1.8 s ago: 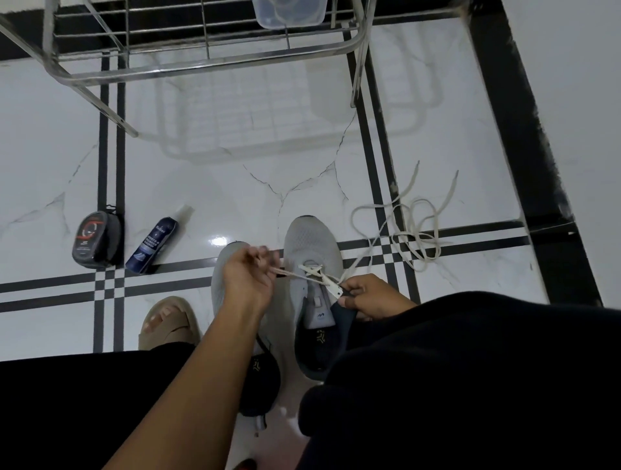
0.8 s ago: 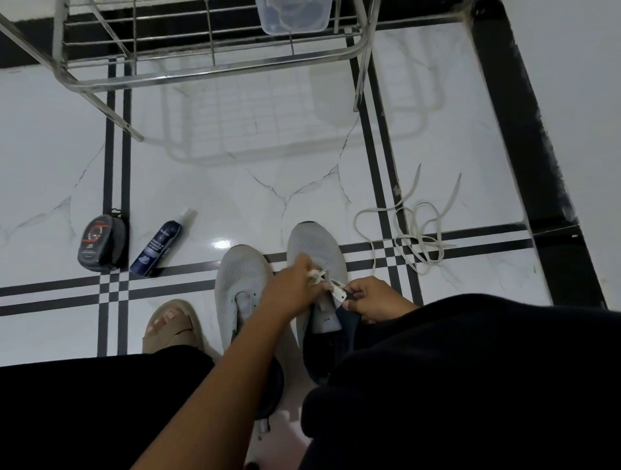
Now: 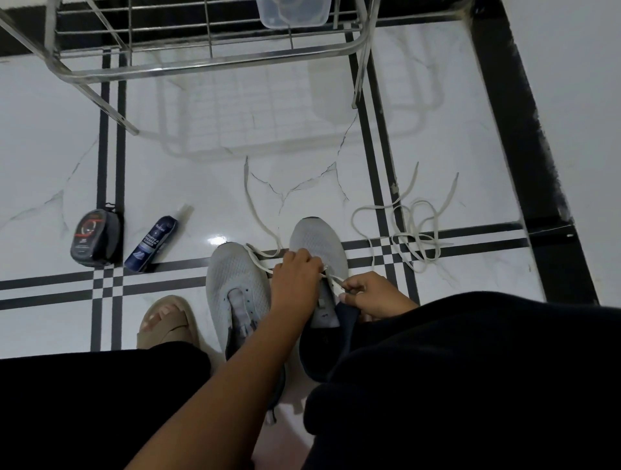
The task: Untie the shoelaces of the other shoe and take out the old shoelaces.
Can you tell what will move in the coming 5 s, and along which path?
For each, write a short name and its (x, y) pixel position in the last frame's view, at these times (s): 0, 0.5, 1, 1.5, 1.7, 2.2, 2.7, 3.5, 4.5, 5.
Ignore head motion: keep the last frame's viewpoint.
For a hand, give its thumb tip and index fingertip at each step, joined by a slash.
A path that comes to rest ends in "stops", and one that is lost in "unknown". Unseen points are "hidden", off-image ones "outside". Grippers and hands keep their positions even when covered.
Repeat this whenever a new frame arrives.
old white shoelace: (272, 262) (305, 271) (283, 270) (298, 262) (277, 271) (281, 267) (282, 258) (341, 262) (344, 270) (336, 272)
left hand: (312, 270)/(316, 261) (308, 250)/(302, 278) (247, 231)/(251, 232) (305, 254)/(309, 259) (246, 233)/(253, 240) (270, 249)/(278, 251) (310, 274)/(304, 278) (300, 285)/(303, 283) (306, 286)/(302, 278) (322, 275)/(323, 265)
right hand: (338, 295)/(338, 295) (341, 295)/(337, 293) (341, 295)/(338, 291) (343, 295)/(339, 292) (341, 295)/(339, 291) (345, 296)/(342, 292) (319, 273)/(312, 273) (378, 213)/(373, 213) (369, 237)/(368, 237) (342, 305)/(349, 305)

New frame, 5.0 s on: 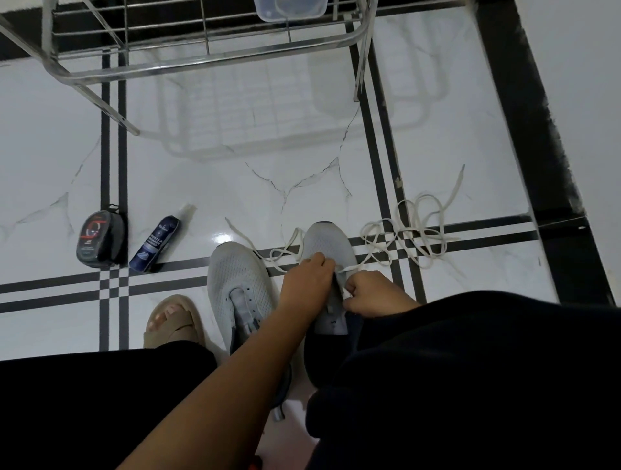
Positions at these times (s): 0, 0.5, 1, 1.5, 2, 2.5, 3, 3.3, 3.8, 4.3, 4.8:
old white shoelace: (340, 269) (327, 275) (302, 272) (290, 249) (279, 246) (280, 242) (278, 243) (278, 243) (277, 243) (278, 239) (343, 236)
left hand: (326, 273)/(327, 263) (326, 276)/(311, 288) (316, 251)/(305, 258) (272, 234)/(272, 231) (319, 265)/(324, 259) (326, 266)/(315, 263) (323, 254)/(329, 259) (308, 247)/(303, 259) (316, 267)/(315, 280) (329, 281)/(315, 289) (299, 289)/(301, 296)
right hand: (346, 303)/(353, 303) (343, 300)/(347, 304) (344, 294)/(351, 302) (348, 290)/(356, 294) (348, 292)/(360, 297) (351, 291)/(359, 295) (349, 292)/(358, 298) (345, 296)/(349, 302) (346, 299)/(350, 306) (324, 265)/(320, 263) (419, 204)/(416, 193)

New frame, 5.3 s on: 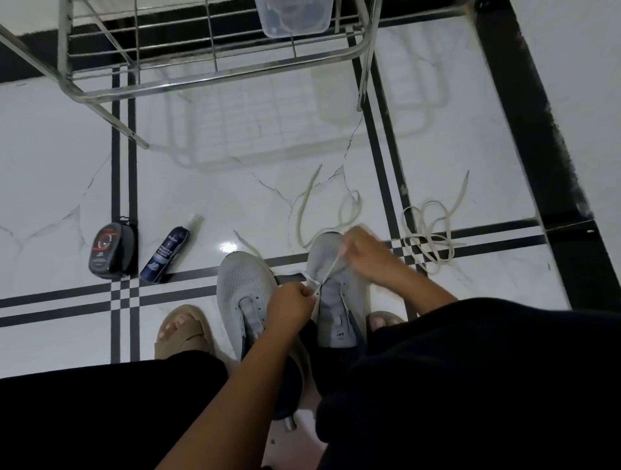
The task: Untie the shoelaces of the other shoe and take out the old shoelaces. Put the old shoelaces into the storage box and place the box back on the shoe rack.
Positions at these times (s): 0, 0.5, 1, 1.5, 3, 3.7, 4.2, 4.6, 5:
gray sneaker: (338, 310) (336, 312) (335, 308) (342, 306) (300, 274) (259, 216) stops
gray sneaker: (249, 316) (249, 316) (249, 316) (249, 316) (252, 294) (214, 225) (220, 233) stops
old white shoelace: (335, 228) (343, 227) (341, 223) (401, 227) (410, 235) stops
clear plastic storage box: (295, 17) (295, 17) (295, 17) (295, 17) (295, 17) (295, 17) (274, 2) (267, 36) (297, 205)
dark brown box lid: hidden hidden hidden outside outside outside outside outside (310, 152)
new white shoelaces: hidden hidden hidden (297, 6) (297, 6) (297, 6) (291, 35) (286, 60) (305, 225)
left hand: (311, 293)/(312, 299) (310, 294)/(313, 296) (314, 289)/(309, 283) (371, 203)/(384, 220) (217, 309)/(220, 306) (261, 228)/(245, 208) (272, 242)/(262, 223) (253, 210)/(263, 218) (268, 182)/(324, 184)
right hand: (348, 246)/(347, 248) (337, 278)/(342, 274) (341, 268)/(354, 271) (427, 169)/(411, 177) (325, 260)/(332, 263) (300, 52)/(290, 35) (323, 28)/(308, 6) (321, 13)/(304, 2) (337, 222)/(334, 188)

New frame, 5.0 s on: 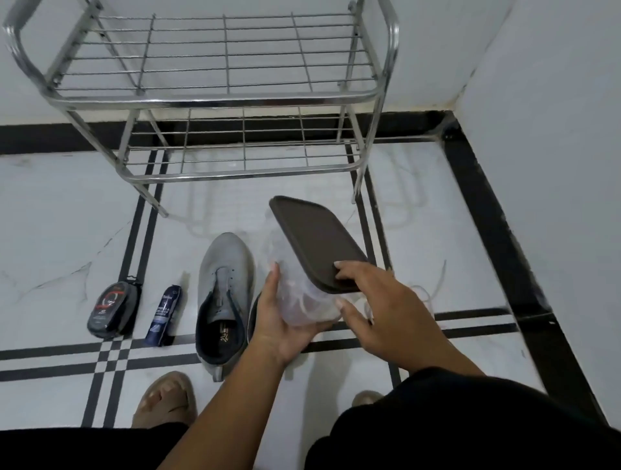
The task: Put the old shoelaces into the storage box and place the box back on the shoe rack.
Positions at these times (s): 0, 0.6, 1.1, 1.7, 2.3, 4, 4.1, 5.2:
old white shoelace: (425, 296) (425, 296) (425, 296) hidden hidden (459, 315) (459, 315) (335, 320)
old white shoelace: (435, 289) (435, 289) (435, 289) hidden hidden (463, 316) (463, 316) (335, 325)
clear plastic storage box: (301, 281) (329, 301) (323, 306) (349, 315) (292, 278) (311, 296) (318, 302) (334, 312)
dark brown box lid: (318, 242) (372, 279) (399, 316) (412, 313) stops
new white shoelaces: (306, 298) (318, 305) (324, 305) (346, 316) (379, 269) (346, 308) stops
left hand: (280, 261)/(324, 264) (314, 300)/(333, 304) (305, 305)/(328, 315) (343, 315)/(360, 319) (272, 279)/(297, 279) (290, 296)/(318, 310) (294, 298)/(317, 306) (312, 305)/(339, 313)
right hand: (337, 300)/(335, 271) (420, 276)/(406, 283) (423, 346)/(427, 339) (337, 328)/(341, 279) (371, 273)/(372, 261) (440, 319)/(479, 301) (438, 324)/(473, 304) (318, 310)/(321, 291)

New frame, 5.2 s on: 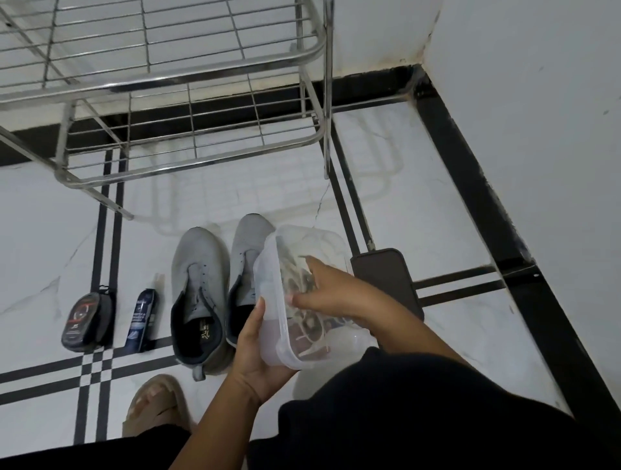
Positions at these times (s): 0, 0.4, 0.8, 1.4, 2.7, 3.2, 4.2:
old white shoelace: (306, 305) (288, 288) (289, 294) (293, 296) hidden (241, 252) hidden
old white shoelace: (306, 310) (292, 291) (293, 298) (297, 300) hidden (245, 258) hidden
clear plastic storage box: (309, 296) (296, 287) (297, 289) (298, 291) (270, 276) (226, 250) (176, 315)
dark brown box lid: (388, 279) (385, 291) (382, 292) (384, 286) (277, 221) (156, 173) (89, 239)
left hand: (277, 294)/(313, 296) (263, 292)/(304, 286) (265, 295)/(304, 297) (265, 297)/(301, 299) (218, 248)/(220, 234) (111, 197)/(176, 218) (60, 273)/(121, 247)
right hand: (286, 298)/(290, 276) (382, 282)/(409, 273) (391, 311)/(421, 296) (411, 298)/(416, 299) (336, 211)/(328, 213) (256, 124)/(250, 148) (144, 281)/(175, 263)

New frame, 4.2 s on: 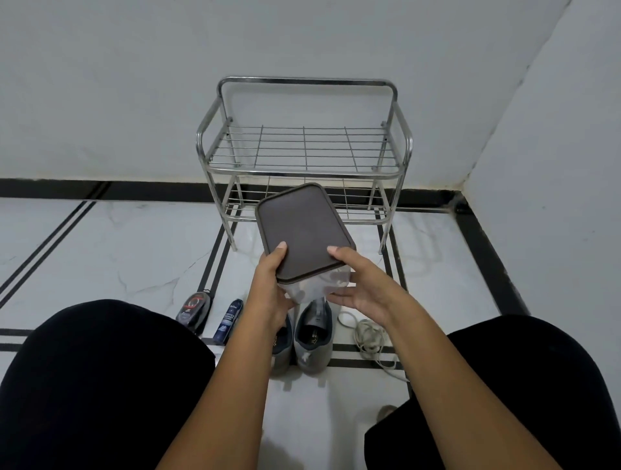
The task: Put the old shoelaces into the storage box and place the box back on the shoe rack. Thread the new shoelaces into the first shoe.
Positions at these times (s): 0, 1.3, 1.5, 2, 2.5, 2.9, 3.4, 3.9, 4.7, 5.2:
old white shoelace: hidden hidden hidden hidden (341, 226) (353, 202) (357, 202) (361, 204) (361, 204) hidden
old white shoelace: hidden hidden hidden hidden (344, 227) (355, 203) (359, 204) hidden hidden hidden
clear plastic storage box: (315, 283) (326, 320) (304, 330) (316, 289) (343, 222) (354, 199) (359, 199) stops
dark brown box lid: (304, 232) (327, 302) (307, 280) (309, 247) (344, 190) (355, 169) (361, 169) stops
new white shoelaces: (369, 337) (369, 337) (369, 337) (369, 337) (369, 337) (369, 337) (369, 337) (369, 337) (424, 337) (417, 335)
left hand: (287, 243)/(293, 245) (293, 243)/(313, 259) (265, 235)/(292, 246) (304, 252)/(315, 263) (330, 200)/(329, 205) (338, 184)/(338, 188) (342, 186)/(345, 186) (314, 264)/(314, 267) (313, 352)/(303, 342) (317, 326)/(315, 330)
right hand: (325, 252)/(322, 257) (340, 236)/(320, 255) (324, 257)/(312, 272) (334, 257)/(334, 268) (365, 208)/(366, 209) (375, 191)/(378, 188) (381, 191)/(383, 189) (366, 293)/(362, 295) (407, 359)/(401, 354) (408, 291)/(402, 290)

